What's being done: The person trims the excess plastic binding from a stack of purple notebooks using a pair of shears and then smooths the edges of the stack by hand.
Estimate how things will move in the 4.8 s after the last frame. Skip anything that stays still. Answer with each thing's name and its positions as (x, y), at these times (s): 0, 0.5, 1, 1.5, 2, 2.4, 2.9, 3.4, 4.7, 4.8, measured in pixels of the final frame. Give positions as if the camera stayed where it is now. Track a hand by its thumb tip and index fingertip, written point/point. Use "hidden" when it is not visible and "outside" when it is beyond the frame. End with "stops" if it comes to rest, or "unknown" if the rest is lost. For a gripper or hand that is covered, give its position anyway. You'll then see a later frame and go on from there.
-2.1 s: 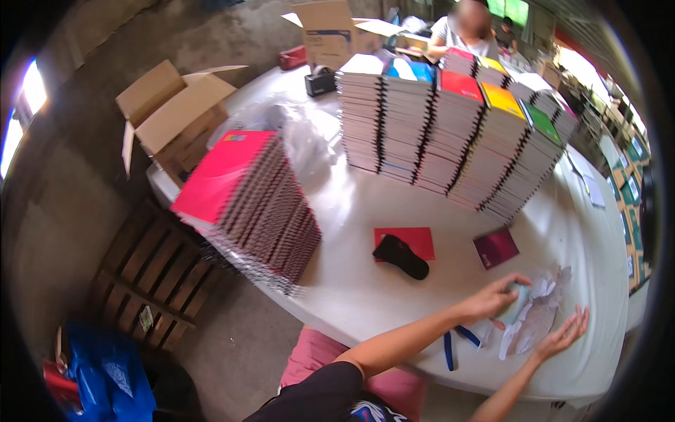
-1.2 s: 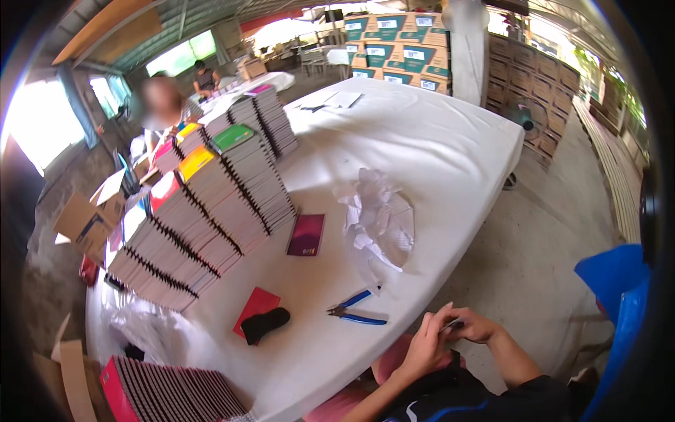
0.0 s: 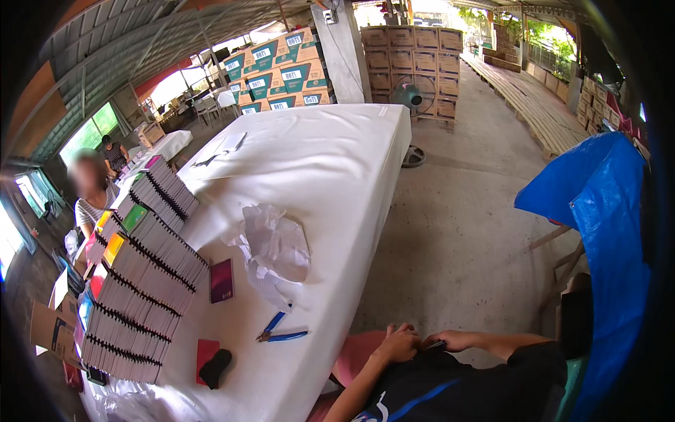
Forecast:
left hand: (410, 351)/(418, 345) (396, 347)/(407, 338) (392, 349)/(388, 341) (420, 353)/(425, 345) (408, 352)/(401, 345) (425, 341)/(412, 337) (413, 329)/(410, 329) (417, 322)/(414, 324) (422, 330)/(416, 329) (422, 330)/(416, 328)
right hand: (432, 350)/(422, 347) (432, 356)/(412, 347) (418, 356)/(402, 351) (421, 346)/(412, 335) (422, 354)/(409, 347) (428, 345)/(418, 332) (429, 337)/(421, 329) (428, 341)/(424, 342) (425, 338)/(417, 339) (424, 339)/(417, 340)

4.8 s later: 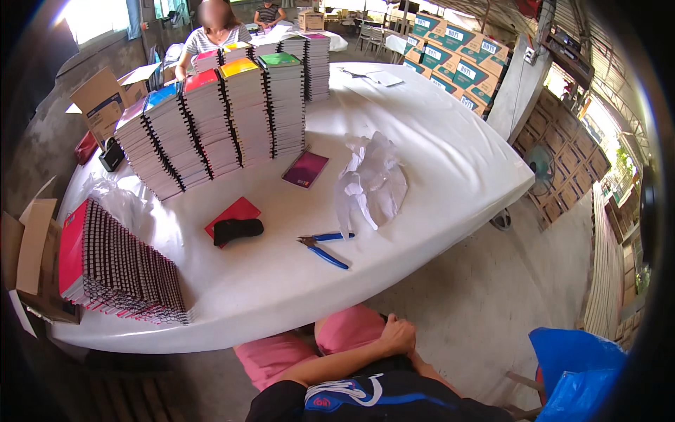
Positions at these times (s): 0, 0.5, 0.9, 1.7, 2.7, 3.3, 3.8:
purple spiral notebook: (305, 169) (305, 169) (305, 169) (305, 169) (305, 172) (72, 252) (77, 249)
left hand: (409, 347)/(406, 342) (414, 338)/(412, 338) (415, 343)/(413, 339) (340, 286)/(343, 277) (180, 352)/(144, 358) (70, 303)/(47, 295) (62, 296)/(54, 270)
right hand: (401, 355)/(395, 351) (400, 352)/(393, 347) (406, 355)/(400, 351) (421, 370)/(415, 368) (314, 156)/(302, 155) (54, 236)/(55, 249) (60, 191)/(65, 186)

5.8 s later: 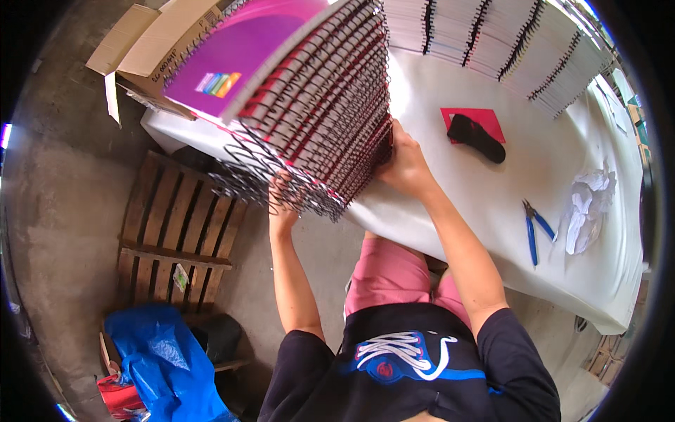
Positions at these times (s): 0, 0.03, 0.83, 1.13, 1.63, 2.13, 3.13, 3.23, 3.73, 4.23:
purple spiral notebook: (245, 51) (240, 53) (212, 64) (220, 48) stops
stack of red spiral notebooks: (316, 116) (314, 118) (296, 125) (316, 129) stops
left hand: (302, 187)/(291, 178) (299, 188)/(290, 178) (282, 143)/(296, 123) (263, 141)/(283, 118) (265, 138)/(292, 115) (254, 139)/(287, 114) (357, 213)/(368, 198) (388, 211)/(388, 193) (405, 193)/(379, 179) (379, 216)/(386, 213)
right hand: (374, 163)/(379, 125) (373, 163)/(379, 126) (358, 193)/(384, 132) (367, 171)/(394, 107) (361, 160)/(374, 110) (361, 164)/(384, 101) (407, 236)/(405, 218) (417, 218)/(418, 202) (430, 218)/(431, 201) (430, 222)/(430, 204)

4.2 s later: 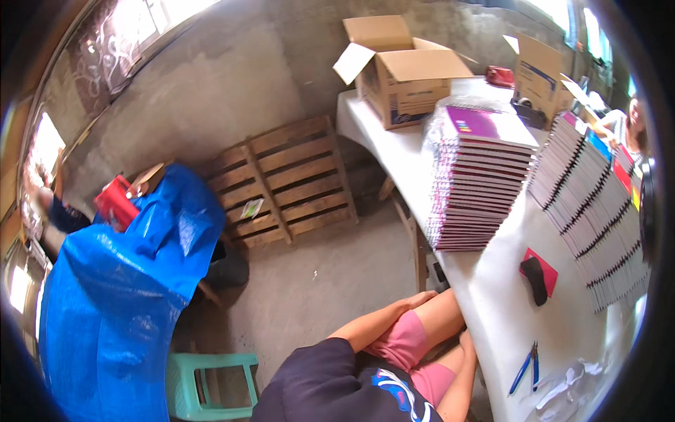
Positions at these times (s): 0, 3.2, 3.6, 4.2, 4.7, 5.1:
crumpled white paper: (567, 388) hidden (581, 375) (516, 383) (525, 353) (500, 403)
left hand: (437, 295)/(441, 300) (431, 319)/(442, 292) (436, 375)/(467, 343) (491, 367)/(507, 368) (487, 378)/(509, 350) outside/(523, 377)

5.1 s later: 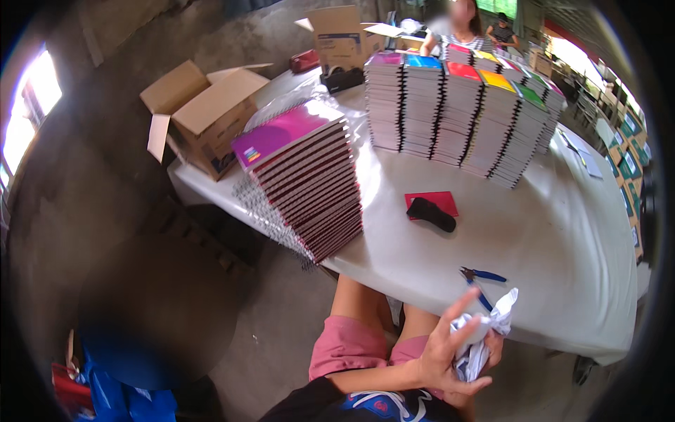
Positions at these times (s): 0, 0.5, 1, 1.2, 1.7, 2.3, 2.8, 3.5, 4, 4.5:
crumpled white paper: (483, 335) (467, 360) (487, 377) (454, 330) (468, 22) hidden hidden hidden hidden hidden
blue-handled cutters: (480, 283) (480, 283) (480, 283) (480, 283) (480, 283) (480, 283) (466, 273) (345, 272) (331, 269) (339, 265)
left hand: (485, 379)/(481, 313) (472, 383)/(470, 367) (471, 393)/(472, 382) (443, 402)/(446, 417) (231, 174)/(228, 166) (270, 296)/(262, 279) (313, 257)/(299, 250) (306, 254)/(305, 257) (302, 256)/(305, 261) (301, 260)/(305, 261)
right hand: (516, 359)/(526, 320) (518, 366)/(518, 310) (517, 360)/(499, 363) (569, 336)/(562, 316) (461, 45)/(468, 26) (467, 249)/(483, 214) (469, 287)/(483, 263) (347, 283)/(352, 262) (339, 274)/(344, 267) (346, 269)/(348, 259)

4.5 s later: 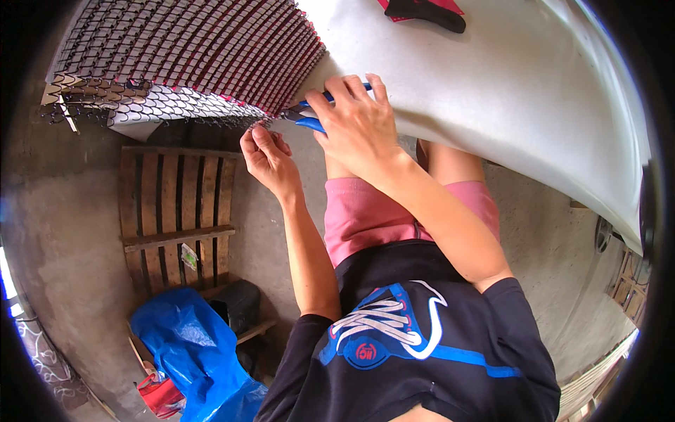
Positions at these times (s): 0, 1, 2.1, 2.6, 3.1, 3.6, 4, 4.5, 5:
blue-handled cutters: (306, 114) (301, 120) (305, 105) (295, 113) (292, 107) (302, 98) (290, 106) (293, 98) (289, 106)
left hand: (256, 128)/(266, 127) (259, 129)/(261, 122) (236, 145)/(255, 124) (248, 125)/(251, 118) (250, 127)/(252, 119) (232, 140)/(251, 121) (243, 121)/(242, 116) (245, 125)/(238, 117) (245, 124)/(236, 116)
right hand: (321, 116)/(319, 101) (322, 121)/(319, 110) (318, 116)/(312, 92) (318, 122)/(315, 107) (307, 118)/(302, 94) (314, 110)/(310, 87) (305, 112)/(302, 95) (302, 114)/(301, 90) (305, 117)/(304, 95)

